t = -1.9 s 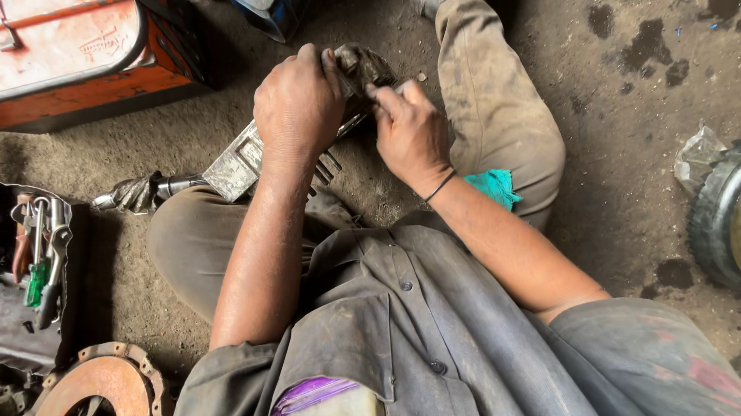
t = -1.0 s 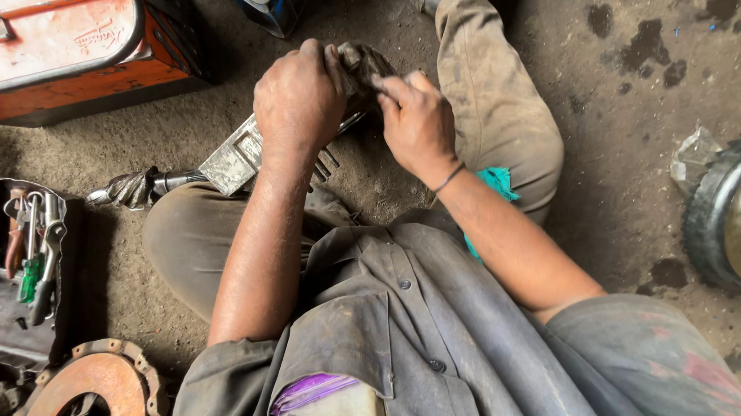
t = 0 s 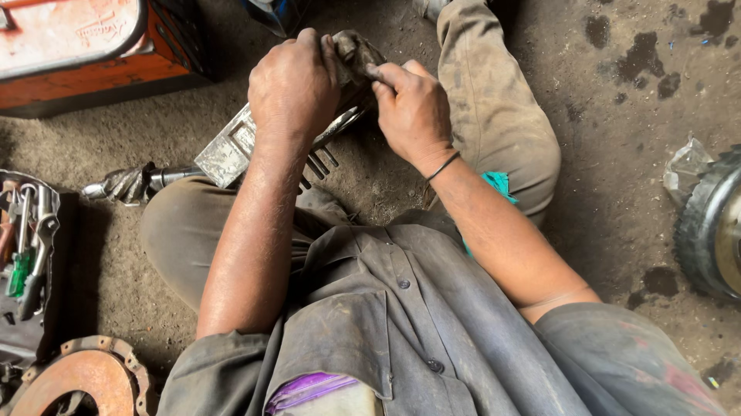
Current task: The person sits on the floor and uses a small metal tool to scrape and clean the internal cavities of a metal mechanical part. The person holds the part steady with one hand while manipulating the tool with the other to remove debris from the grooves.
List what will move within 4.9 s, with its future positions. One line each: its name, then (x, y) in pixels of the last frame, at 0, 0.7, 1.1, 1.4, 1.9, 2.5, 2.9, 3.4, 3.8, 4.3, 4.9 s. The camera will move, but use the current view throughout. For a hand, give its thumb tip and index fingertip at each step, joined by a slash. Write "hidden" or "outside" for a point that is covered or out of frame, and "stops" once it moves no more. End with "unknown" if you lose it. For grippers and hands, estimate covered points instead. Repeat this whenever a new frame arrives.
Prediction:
cast metal housing with studs: (301, 110) (295, 114) (278, 113) (271, 111) (276, 111) (278, 115) (277, 111) stops
small flat metal scraper: (386, 77) (404, 85) (402, 95) (415, 98) (411, 87) (412, 105) (407, 79) (412, 89) (409, 80) (407, 79) (406, 90)
left hand: (326, 39)/(310, 62) (322, 41)/(308, 59) (321, 43)/(307, 60) (315, 32)/(303, 41) (310, 29)/(304, 48) (301, 26)/(294, 47) (302, 27)/(296, 51) (302, 22)/(296, 45) (303, 24)/(295, 50) (303, 32)/(297, 51) (300, 27)/(289, 44)
right hand: (379, 84)/(375, 76) (402, 95)/(396, 72) (387, 77)/(395, 88) (376, 73)/(390, 79) (374, 60)/(387, 64) (375, 75)/(388, 85) (368, 49)/(383, 59) (371, 55)/(384, 64) (371, 44)/(380, 56) (378, 59)/(387, 73) (368, 58)/(380, 68)

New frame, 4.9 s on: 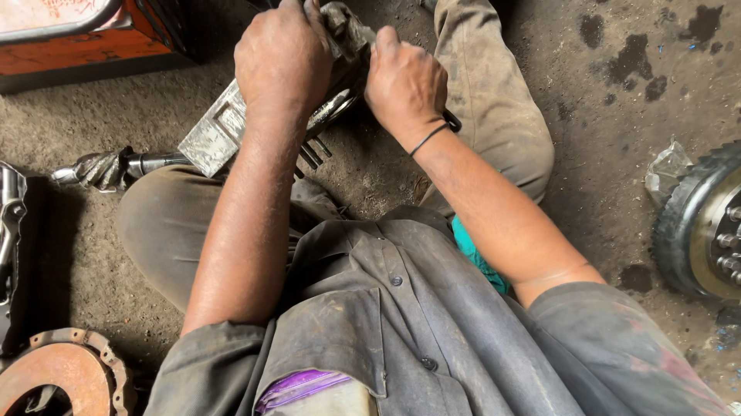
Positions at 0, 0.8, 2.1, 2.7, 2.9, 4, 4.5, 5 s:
cast metal housing with studs: (285, 92) (289, 91) (303, 86) stops
small flat metal scraper: (412, 81) (375, 63) (381, 150) (387, 86) (382, 89) (378, 88) (374, 87) (373, 83)
left hand: (309, 4)/(295, 22) (317, 3)/(300, 27) (327, 6)/(306, 30) (327, 10)/(307, 36) (327, 11)/(306, 34) (328, 9)/(306, 33) (326, 13)/(306, 37) (329, 11)/(308, 38)
right hand: (376, 44)/(386, 56) (367, 55)/(373, 73) (385, 167)/(380, 145) (385, 101)/(368, 57) (384, 105)/(365, 63) (379, 104)/(363, 70) (376, 95)/(360, 64) (371, 91)/(363, 61)

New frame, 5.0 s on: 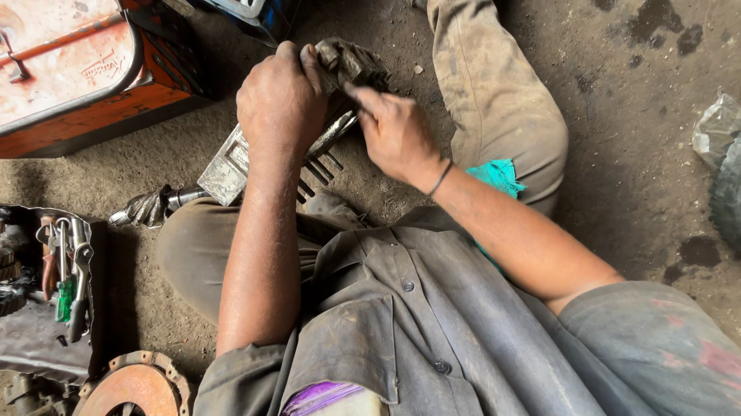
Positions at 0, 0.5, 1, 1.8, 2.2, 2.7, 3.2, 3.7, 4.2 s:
cast metal housing with studs: (296, 119) (296, 118) (295, 117) (298, 121) (295, 123) (313, 116) (301, 122) (290, 135) (283, 131)
small flat metal scraper: (365, 102) (362, 90) (368, 104) (371, 89) (370, 98) (378, 104) (360, 88) (356, 79) (356, 74)
left hand: (308, 46)/(296, 74) (308, 47)/(296, 69) (309, 45)/(294, 65) (311, 51)/(298, 73) (313, 49)/(297, 67) (304, 58)/(303, 57) (345, 66)/(302, 83) (341, 67)/(305, 87) (343, 61)/(299, 87)
right hand: (364, 109)/(351, 82) (362, 100)/(350, 81) (368, 104)/(357, 82) (367, 90)/(354, 62) (368, 110)/(357, 88) (370, 107)/(366, 81) (361, 88)/(365, 89) (358, 105)/(361, 85) (359, 96)/(364, 88)

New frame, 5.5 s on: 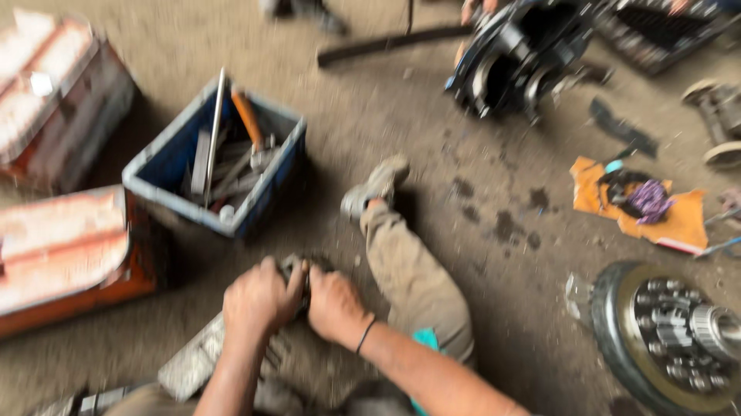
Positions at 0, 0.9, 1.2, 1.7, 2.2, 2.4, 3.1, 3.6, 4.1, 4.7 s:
cast metal housing with studs: (249, 324) (281, 280) (277, 295) (277, 296) (279, 294) (267, 295) (281, 269) (281, 271) (287, 269) (285, 257)
small flat metal scraper: hidden hidden hidden hidden hidden hidden (449, 340) (325, 196) (356, 197) (483, 305)
teal cloth rag: (425, 342) (425, 342) (425, 342) (425, 342) (425, 342) (425, 342) (427, 337) (331, 232) (376, 248) (450, 317)
left hand: (304, 264)/(273, 277) (320, 235)/(288, 248) (325, 239)/(297, 253) (322, 241)/(294, 257) (317, 244)/(290, 256) (326, 239)/(296, 249) (331, 256)/(294, 236) (321, 250)/(299, 232) (324, 264)/(301, 227) (231, 223)/(219, 237)
right hand: (317, 295)/(316, 274) (327, 264)/(329, 255) (338, 266)/(338, 248) (337, 272)/(335, 249) (335, 275)/(333, 253) (341, 270)/(340, 257) (445, 352)/(443, 324) (323, 204)/(327, 197) (343, 221)/(343, 217) (482, 336)/(482, 324)

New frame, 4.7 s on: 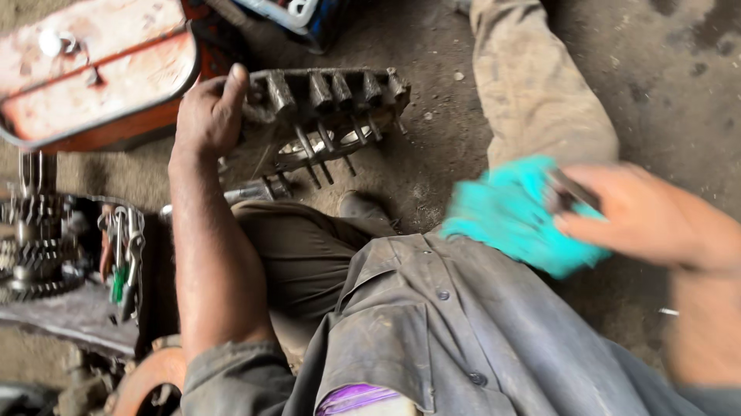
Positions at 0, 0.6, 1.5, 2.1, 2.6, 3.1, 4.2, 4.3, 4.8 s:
cast metal housing with studs: (318, 118) (299, 126) (297, 138) (299, 142) (307, 133) stops
small flat metal scraper: (572, 192) (421, 126) (311, 143) (324, 148) (315, 131) (317, 146) (318, 151) (316, 141) (319, 138)
teal cloth rag: (523, 217) (552, 197) stops
left hand: (243, 72)/(241, 92) (252, 66)/(257, 97) (236, 95)/(246, 126) (233, 101)/(248, 134) (237, 102)/(251, 133) (235, 106)/(250, 142) (239, 104)/(252, 133) stops
right hand: (559, 229)/(562, 214) (431, 140)/(421, 116) (323, 151)/(296, 127) (315, 149)/(301, 136) (311, 140)/(297, 125) (319, 154)/(305, 143) (315, 151)/(299, 140) (317, 151)/(302, 141) (316, 142)/(301, 129)

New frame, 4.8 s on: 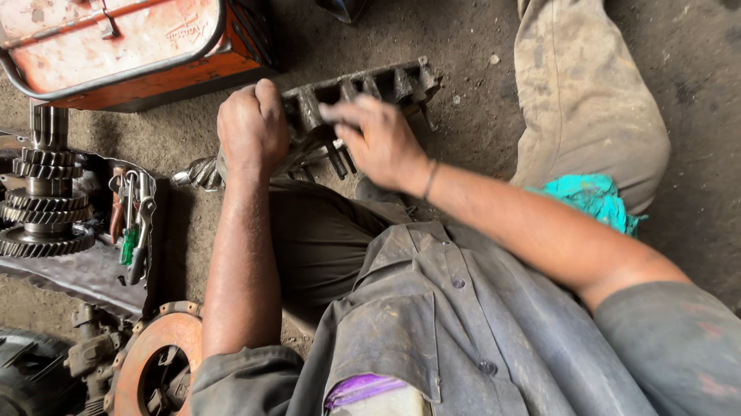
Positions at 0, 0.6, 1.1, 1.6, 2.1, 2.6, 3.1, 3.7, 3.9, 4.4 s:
cast metal housing with studs: (330, 114) (330, 114) (330, 115) (332, 112) (331, 114) (335, 108) (339, 108) (341, 110) (344, 114) (431, 54)
small flat metal scraper: (340, 120) (337, 116) (342, 111) (351, 125) (347, 135) (347, 127) (348, 121) (458, 148) (428, 152) (498, 90)
left hand: (261, 79)/(272, 107) (265, 78)/(274, 109) (266, 80)/(274, 111) (263, 77)/(274, 111) (265, 78)/(276, 112) (264, 75)/(273, 111) (266, 76)/(274, 107) (269, 63)/(275, 109) (278, 63)/(281, 109) (338, 73)/(350, 88)
right hand: (337, 125)/(323, 109) (335, 119)/(323, 101) (342, 115)/(331, 97) (346, 132)/(335, 110) (344, 141)/(334, 125) (343, 133)/(334, 115) (341, 127)/(333, 110) (439, 105)/(436, 125) (405, 136)/(405, 149) (479, 62)/(479, 84)

